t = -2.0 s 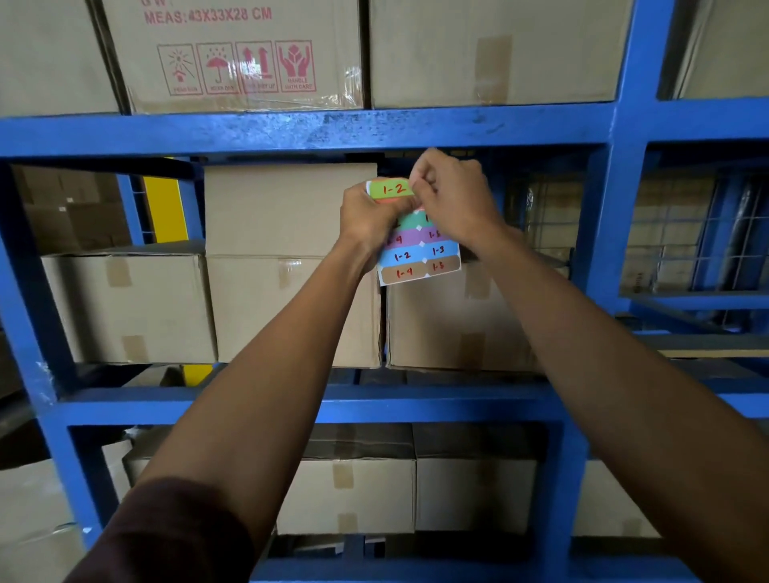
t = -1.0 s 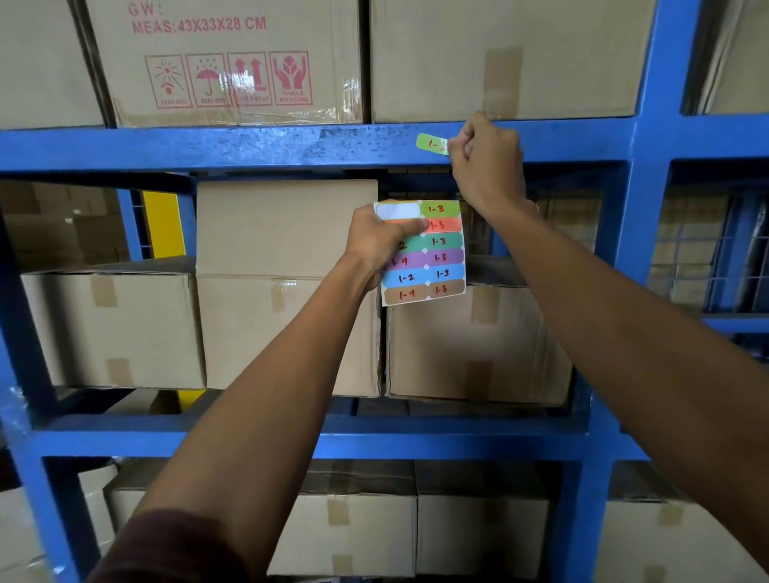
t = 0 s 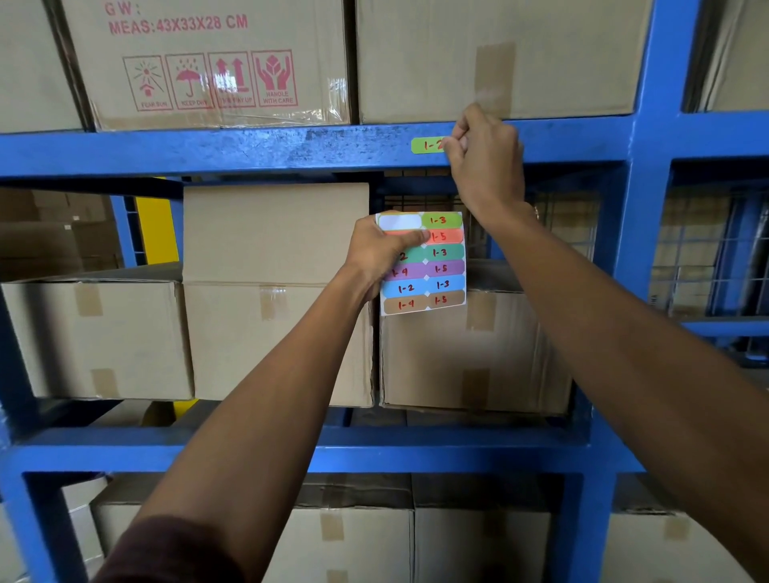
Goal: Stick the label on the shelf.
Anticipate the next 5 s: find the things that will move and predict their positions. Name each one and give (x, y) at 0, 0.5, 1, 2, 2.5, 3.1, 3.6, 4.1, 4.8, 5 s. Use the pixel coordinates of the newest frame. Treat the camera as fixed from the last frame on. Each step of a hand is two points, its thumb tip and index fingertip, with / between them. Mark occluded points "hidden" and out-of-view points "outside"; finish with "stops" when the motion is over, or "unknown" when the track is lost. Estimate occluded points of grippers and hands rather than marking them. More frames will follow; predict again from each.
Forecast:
sheet of colored labels: (422, 262) (421, 261) (417, 276) (424, 289) (426, 289) (501, 315) (545, 318) (628, 298) outside outside
green 1-3 label: (441, 220) (443, 218) hidden hidden (441, 246) (509, 265) (554, 272) (697, 224) outside outside
red 1-5 label: (443, 237) (444, 234) hidden hidden (446, 262) (516, 282) (560, 288) (657, 268) outside outside
left hand: (426, 235)/(409, 230) (425, 234)/(408, 228) (419, 249)/(406, 246) (427, 262)/(413, 262) (431, 263)/(414, 259) (500, 289)/(483, 283) (549, 291)/(530, 286) (633, 275)/(607, 267) outside outside
right hand: (451, 133)/(460, 135) (452, 135)/(463, 132) (416, 180)/(426, 144) (423, 191)/(451, 144) (467, 203)/(458, 159) (546, 259)/(534, 263) (578, 264)/(575, 265) (729, 222)/(719, 225) outside outside

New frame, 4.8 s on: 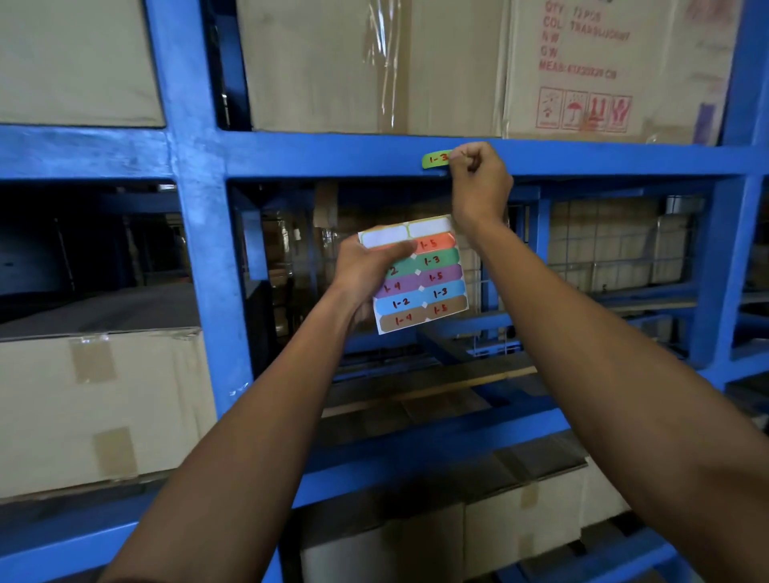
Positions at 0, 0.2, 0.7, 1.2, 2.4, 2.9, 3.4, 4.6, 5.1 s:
sheet of colored labels: (415, 273) (416, 268) (411, 279) (415, 280) (407, 299) (398, 297) (370, 309) outside outside
red 1-5 label: (434, 243) (436, 239) (430, 253) (433, 254) (423, 272) (416, 269) (383, 276) hidden hidden
left hand: (414, 252)/(404, 243) (417, 247)/(406, 242) (412, 257)/(403, 256) (415, 259)/(405, 258) (408, 277)/(396, 275) (402, 275)/(389, 273) (365, 287)/(357, 284) outside outside
right hand: (457, 156)/(452, 162) (462, 150)/(462, 158) (457, 151)/(464, 158) (456, 152)/(481, 145) (416, 196)/(446, 156) (415, 191)/(439, 152) (407, 227)/(397, 222) outside outside

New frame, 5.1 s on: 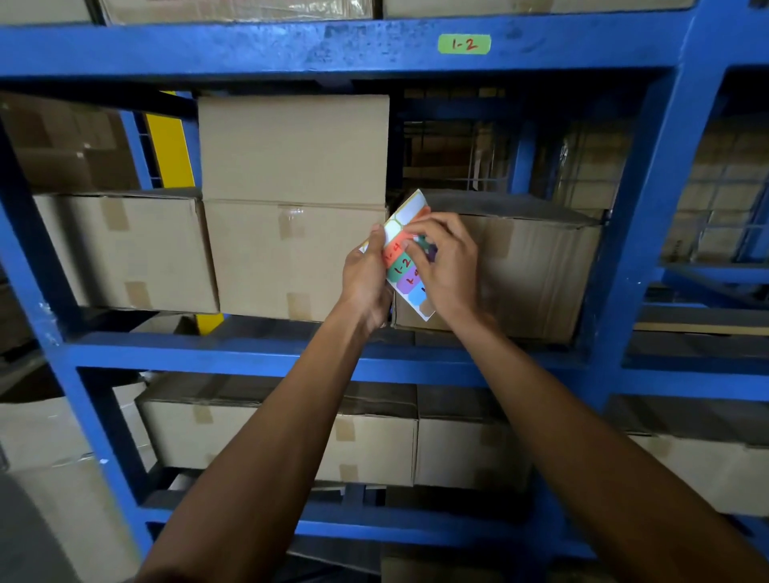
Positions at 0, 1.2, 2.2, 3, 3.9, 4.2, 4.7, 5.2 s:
sheet of colored labels: (406, 257) (388, 268) (374, 326) stops
red 1-4 label: (395, 248) (385, 244) (426, 373) (432, 373) stops
left hand: (380, 231)/(403, 240) (377, 236)/(389, 241) (367, 316)/(363, 313) (371, 313)/(366, 309) (373, 312)/(368, 307) (372, 309)/(367, 305) stops
right hand: (413, 243)/(414, 230) (402, 238)/(405, 236) (439, 375)/(442, 374) (441, 373)/(447, 375) (439, 373)/(454, 372) (438, 371)/(455, 358) (409, 415)/(432, 379) (384, 408)/(415, 372)

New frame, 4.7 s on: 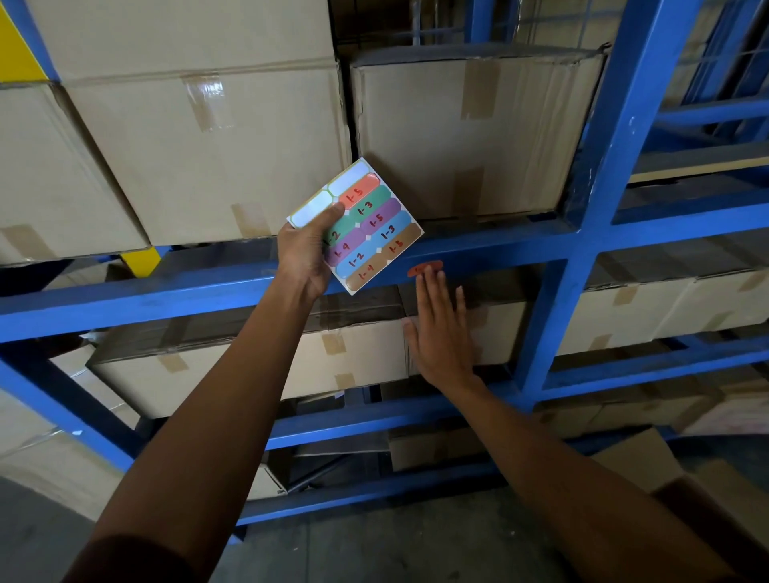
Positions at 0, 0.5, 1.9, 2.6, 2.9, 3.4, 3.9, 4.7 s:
sheet of colored labels: (357, 226) (351, 224) (372, 212) (376, 227) (412, 240) (568, 263) (677, 266) (689, 219)
red 1-5 label: (359, 191) (354, 190) (375, 179) (385, 193) (423, 206) (588, 228) (707, 233) (767, 224)
left hand: (346, 213)/(338, 210) (339, 210)/(333, 205) (359, 201)/(354, 194) (365, 214)/(361, 205) (401, 227)/(396, 216) (567, 244)/(549, 234) (676, 243)/(651, 238) (689, 196)/(678, 193)
right hand: (405, 317)/(423, 276) (376, 315)/(403, 272) (395, 308)/(425, 269) (380, 322)/(419, 265) (461, 301)/(461, 262) (634, 225)/(625, 199) (740, 227)/(737, 226) outside

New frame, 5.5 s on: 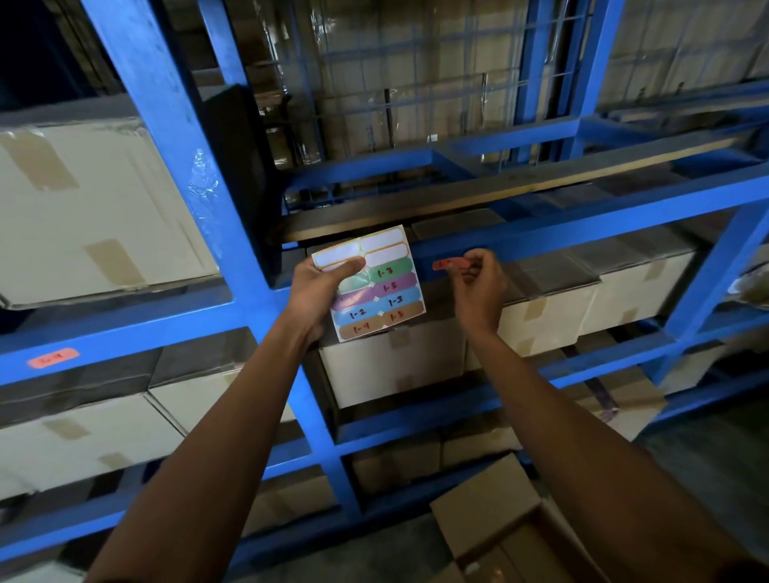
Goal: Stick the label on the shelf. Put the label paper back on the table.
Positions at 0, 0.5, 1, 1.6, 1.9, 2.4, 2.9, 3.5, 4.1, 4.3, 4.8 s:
sheet of colored labels: (370, 282) (371, 280) (372, 277) (341, 253) (351, 247) (341, 250) (401, 281) outside hidden hidden hidden
red 1-5 label: (451, 263) (453, 263) (454, 263) hidden hidden hidden hidden (414, 268) hidden hidden hidden
left hand: (361, 268)/(359, 262) (361, 265)/(358, 260) (362, 260)/(360, 255) (329, 236)/(326, 228) (338, 232)/(336, 222) (326, 234)/(324, 225) (389, 262)/(393, 251) (575, 562)/(583, 549) unknown
right hand: (451, 266)/(464, 257) (449, 268)/(467, 254) (452, 267)/(467, 259) (414, 257)/(462, 258) (409, 256)/(461, 257) (417, 238)/(462, 248) (483, 282)/(452, 287) outside unknown

